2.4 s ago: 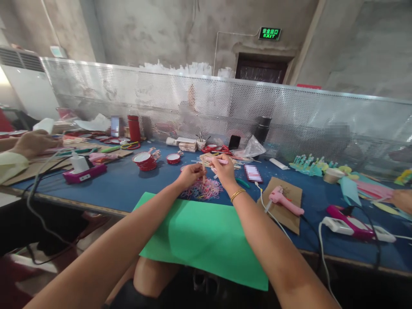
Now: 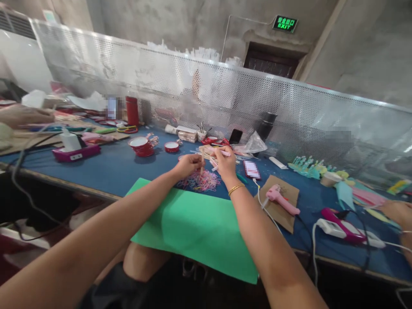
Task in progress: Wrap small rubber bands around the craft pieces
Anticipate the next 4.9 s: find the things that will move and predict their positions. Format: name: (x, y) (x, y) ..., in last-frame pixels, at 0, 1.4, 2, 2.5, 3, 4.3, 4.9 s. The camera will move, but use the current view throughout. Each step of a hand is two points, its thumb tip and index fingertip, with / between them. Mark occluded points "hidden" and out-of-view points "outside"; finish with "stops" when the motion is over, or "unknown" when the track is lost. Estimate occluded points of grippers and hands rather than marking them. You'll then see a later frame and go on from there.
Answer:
small wooden craft stick: (202, 167) (196, 157) (197, 162) (198, 163) (202, 168) stops
left hand: (207, 167)/(203, 167) (199, 157)/(197, 164) (200, 162)/(198, 169) (201, 163)/(201, 166) (206, 162)/(204, 168) (207, 165)/(206, 167) (207, 165)/(205, 167)

